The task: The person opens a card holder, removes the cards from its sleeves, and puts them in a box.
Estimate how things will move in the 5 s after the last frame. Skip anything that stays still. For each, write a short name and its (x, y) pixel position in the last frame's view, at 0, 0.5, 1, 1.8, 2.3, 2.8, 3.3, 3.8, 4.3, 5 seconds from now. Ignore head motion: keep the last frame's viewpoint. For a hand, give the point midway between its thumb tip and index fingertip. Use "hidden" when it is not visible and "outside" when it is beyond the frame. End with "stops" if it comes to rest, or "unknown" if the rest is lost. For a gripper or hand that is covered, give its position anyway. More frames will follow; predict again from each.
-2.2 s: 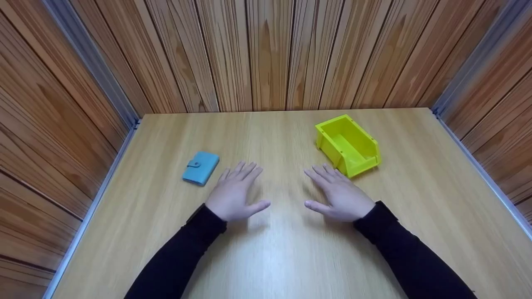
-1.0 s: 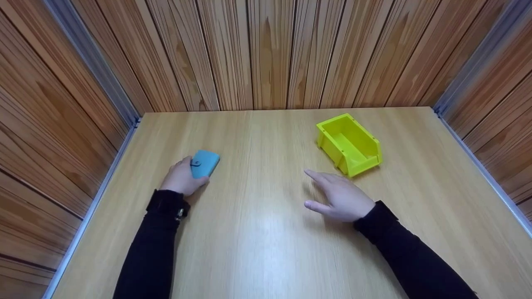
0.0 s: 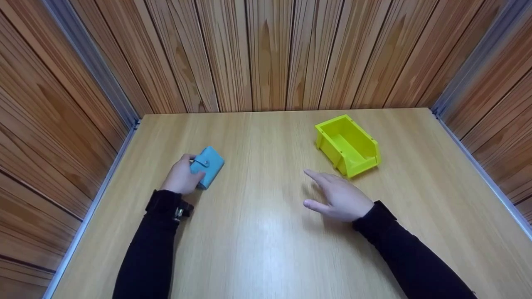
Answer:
light blue card holder: (206, 167) (228, 150) (295, 204) (297, 173) (288, 170) (282, 172) (281, 182) (283, 186) stops
left hand: (203, 163) (227, 152) (290, 202) (276, 165) (288, 163) (282, 166) (283, 176) (285, 181) (285, 183) (288, 185)
right hand: (309, 187) (311, 181) (311, 189) (314, 170) (304, 174) (303, 176) (299, 177) (296, 180) (290, 187) (292, 189)

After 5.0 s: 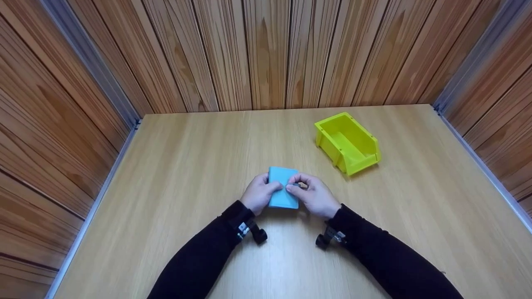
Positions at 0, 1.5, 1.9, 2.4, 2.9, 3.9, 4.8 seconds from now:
light blue card holder: (283, 188) (279, 183) (280, 183) (283, 188) (279, 194) stops
left hand: (287, 183) (282, 177) (282, 168) (290, 178) (271, 180) (263, 182) (262, 182)
right hand: (291, 187) (296, 180) (297, 181) (295, 184) (301, 184) (306, 187) (273, 178)

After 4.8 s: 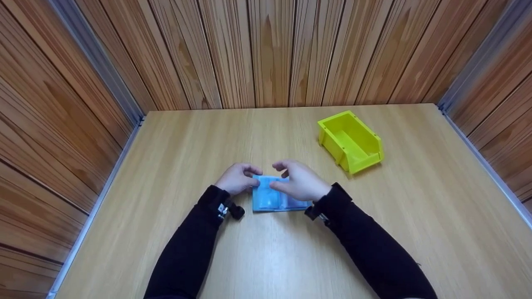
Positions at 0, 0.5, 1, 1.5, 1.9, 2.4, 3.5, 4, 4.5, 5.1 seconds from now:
blue card: (269, 194) (268, 193) (269, 193) (270, 192) (275, 190) (296, 175) (367, 132) (348, 142) hidden hidden
right hand: (276, 175) (277, 182) (278, 182) (279, 183) (284, 182) (304, 167) (376, 123) (357, 135) (355, 138) (329, 127)

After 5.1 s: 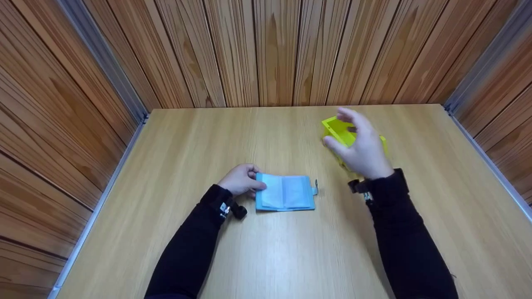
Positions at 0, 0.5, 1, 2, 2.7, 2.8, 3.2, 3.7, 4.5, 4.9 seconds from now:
right hand: (334, 126) (300, 185) (302, 191) (290, 182) (276, 205) (276, 203) (286, 185) stops

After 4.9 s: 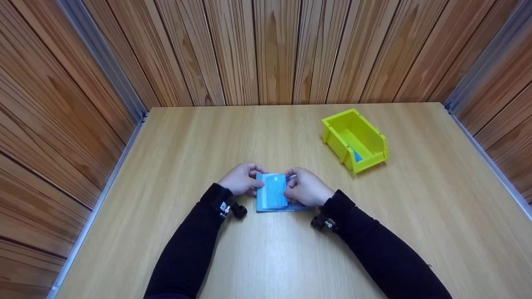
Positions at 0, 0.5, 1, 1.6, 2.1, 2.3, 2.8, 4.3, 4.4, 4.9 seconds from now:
blue card: (277, 191) (277, 192) (290, 187) (311, 155) (353, 125) (365, 122) (366, 132) (353, 149) stops
right hand: (289, 186) (289, 187) (298, 181) (323, 149) (367, 126) (377, 123) (377, 133) (365, 131) (362, 127) (312, 160)

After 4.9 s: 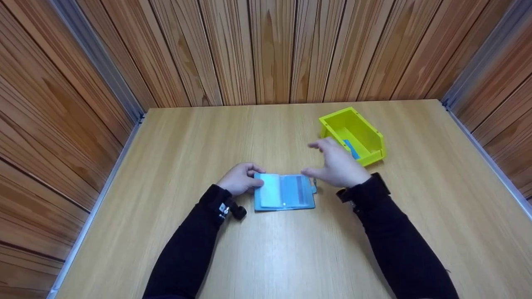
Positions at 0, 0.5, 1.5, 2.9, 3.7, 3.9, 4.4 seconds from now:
blue card: (294, 190) (294, 190) (292, 190) (270, 192) stops
right hand: (309, 159) (300, 190) (298, 188) (272, 204) (290, 170) (286, 179) (284, 185)

